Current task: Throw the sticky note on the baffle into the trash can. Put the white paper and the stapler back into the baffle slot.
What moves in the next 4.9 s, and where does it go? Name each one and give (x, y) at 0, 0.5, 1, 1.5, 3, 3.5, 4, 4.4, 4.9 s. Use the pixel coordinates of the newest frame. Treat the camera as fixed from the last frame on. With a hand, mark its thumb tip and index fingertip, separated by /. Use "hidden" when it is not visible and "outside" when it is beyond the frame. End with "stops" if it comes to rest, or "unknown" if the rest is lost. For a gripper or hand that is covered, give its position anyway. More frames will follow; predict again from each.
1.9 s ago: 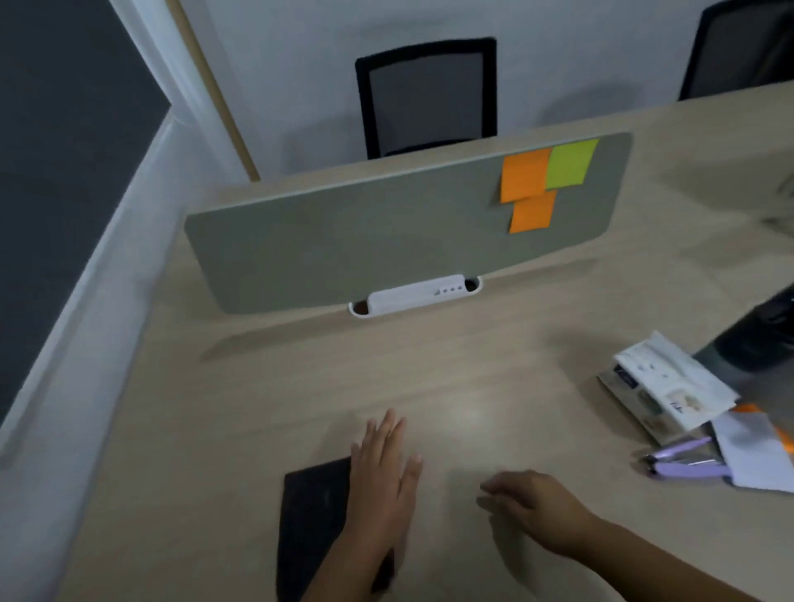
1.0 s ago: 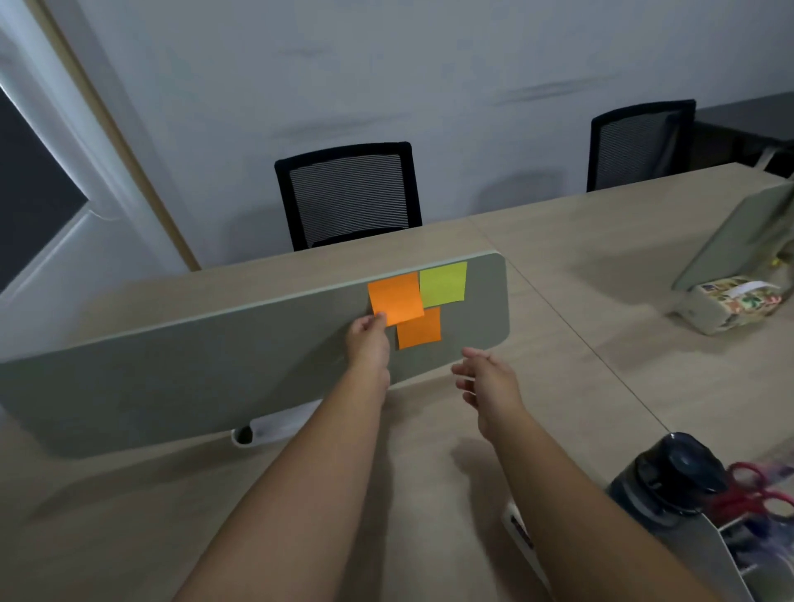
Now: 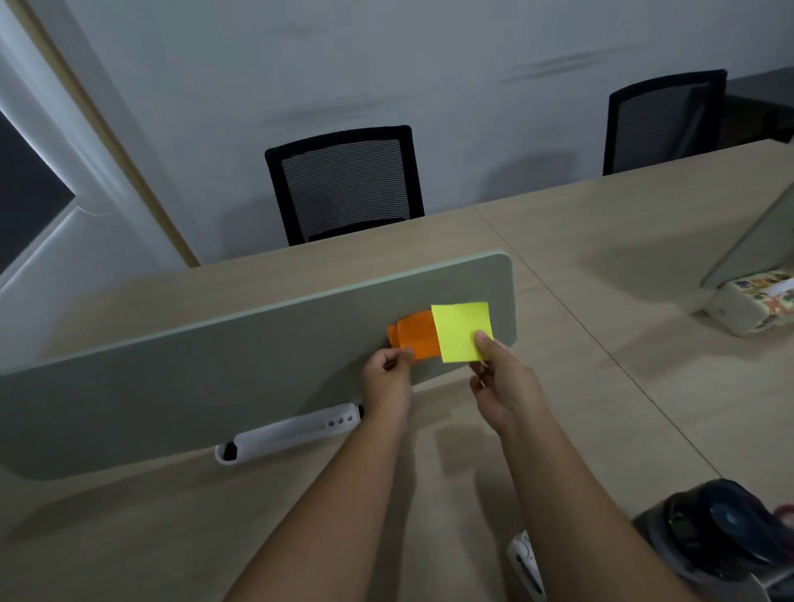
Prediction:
orange sticky note: (418, 335) (324, 489) outside hidden hidden hidden hidden hidden hidden
orange sticky note: (393, 335) (293, 492) hidden hidden hidden hidden hidden hidden hidden
yellow-green sticky note: (462, 331) (399, 511) outside outside hidden hidden hidden hidden hidden
left hand: (406, 347)/(407, 352) (314, 512)/(315, 523) outside outside outside outside outside outside outside
right hand: (470, 339)/(474, 340) (416, 505)/(427, 514) outside outside outside outside outside outside outside

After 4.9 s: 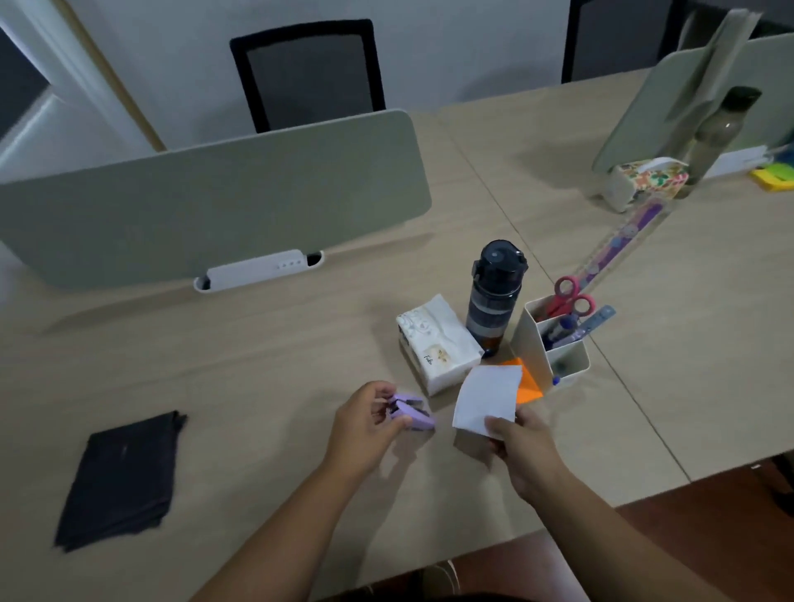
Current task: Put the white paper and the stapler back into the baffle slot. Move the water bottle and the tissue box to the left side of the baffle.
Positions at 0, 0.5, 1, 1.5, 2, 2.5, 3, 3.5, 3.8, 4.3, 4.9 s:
purple stapler: (409, 413) (245, 367) (152, 273) (168, 263) (75, 213) outside (37, 186) stops
white paper: (486, 400) (318, 365) (238, 251) (244, 265) stops
dark blue water bottle: (494, 297) (494, 297) (494, 297) (494, 297) (494, 297) (494, 297) (494, 297) (494, 297) (494, 297) (496, 292) (472, 274)
left hand: (406, 418)/(397, 391) (248, 373)/(238, 342) (152, 278)/(144, 250) (168, 266)/(159, 241) (67, 213)/(43, 185) outside (21, 171)/(21, 149) (105, 199)/(99, 182) (297, 317)/(295, 299) (489, 331)/(476, 279) (499, 300)/(477, 262)
right hand: (488, 422)/(486, 406) (334, 383)/(333, 377) (255, 246)/(252, 251) (257, 254)/(259, 252) (245, 263)/(250, 252) (150, 190)/(133, 143) (167, 200)/(146, 150) (240, 249)/(243, 203) (360, 352)/(367, 311) (485, 376)/(499, 363) (446, 385)/(480, 348)

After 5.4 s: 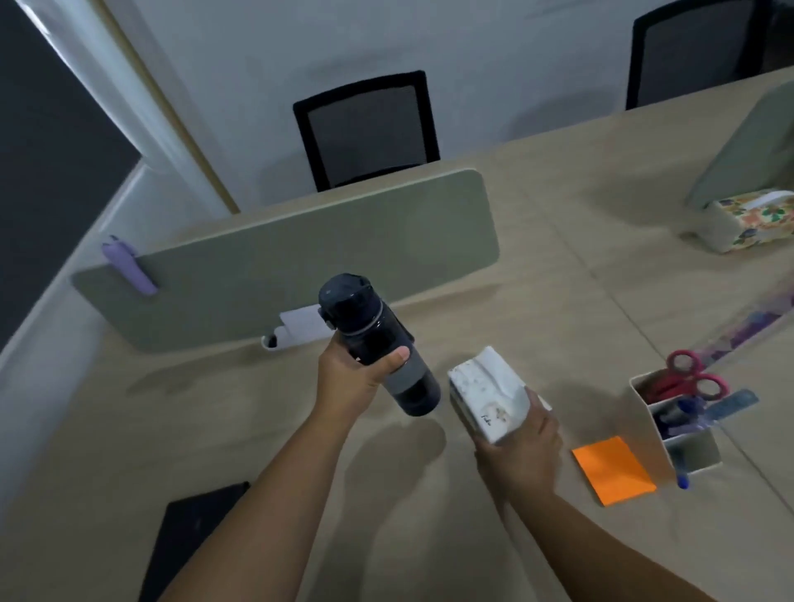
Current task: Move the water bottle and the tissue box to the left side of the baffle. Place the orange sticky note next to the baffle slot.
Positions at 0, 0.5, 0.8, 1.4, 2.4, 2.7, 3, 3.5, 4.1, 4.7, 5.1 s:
dark blue water bottle: (378, 344) (228, 373) (176, 368) (168, 350) (166, 359) stops
white tissue pack: (495, 395) (332, 372) (269, 372) (254, 362) stops
orange sticky note pad: (613, 469) (613, 469) (613, 469) (613, 469) (613, 469) (613, 469) (613, 469) (604, 469) (488, 442) (401, 398) (383, 350)
left hand: (403, 352)/(379, 325) (248, 373)/(218, 360) (193, 367)/(165, 360) (190, 352)/(150, 346) (227, 431)/(204, 412) (339, 453)/(337, 430) (469, 466)/(471, 445) (594, 478)/(595, 458) (473, 450)/(475, 433) (388, 408)/(381, 404) (368, 364)/(369, 354)
right hand: (473, 438)/(528, 390) (326, 412)/(337, 354) (259, 399)/(280, 327) (249, 382)/(264, 318) (325, 404)/(339, 354) (437, 438)/(445, 410) (556, 499)/(557, 471) (633, 506)/(667, 502) (514, 464)/(525, 436) (416, 417)/(415, 399) (393, 361)/(395, 351)

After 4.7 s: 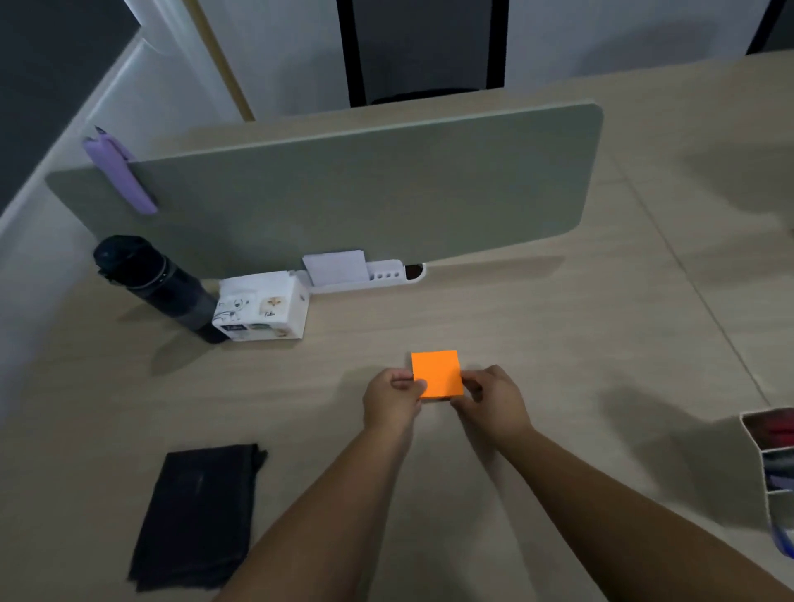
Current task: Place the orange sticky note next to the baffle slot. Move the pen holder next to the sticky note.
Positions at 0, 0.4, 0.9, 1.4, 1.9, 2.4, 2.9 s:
orange sticky note pad: (437, 374) (419, 312) (417, 297) stops
white pen holder with stationery: (769, 472) (769, 472) (769, 472) (769, 472) (763, 474) (701, 438) (526, 335)
left hand: (425, 386)/(417, 380) (404, 330)/(404, 318) (398, 316)/(401, 300) (489, 384)/(496, 368) (746, 450)/(720, 412) (702, 413)/(685, 369) (510, 316)/(498, 283)
right hand: (456, 402)/(456, 380) (433, 331)/(436, 320) (430, 318)/(433, 311) (568, 458)/(572, 441) (746, 527)/outside (679, 491)/(726, 474) (511, 380)/(548, 351)

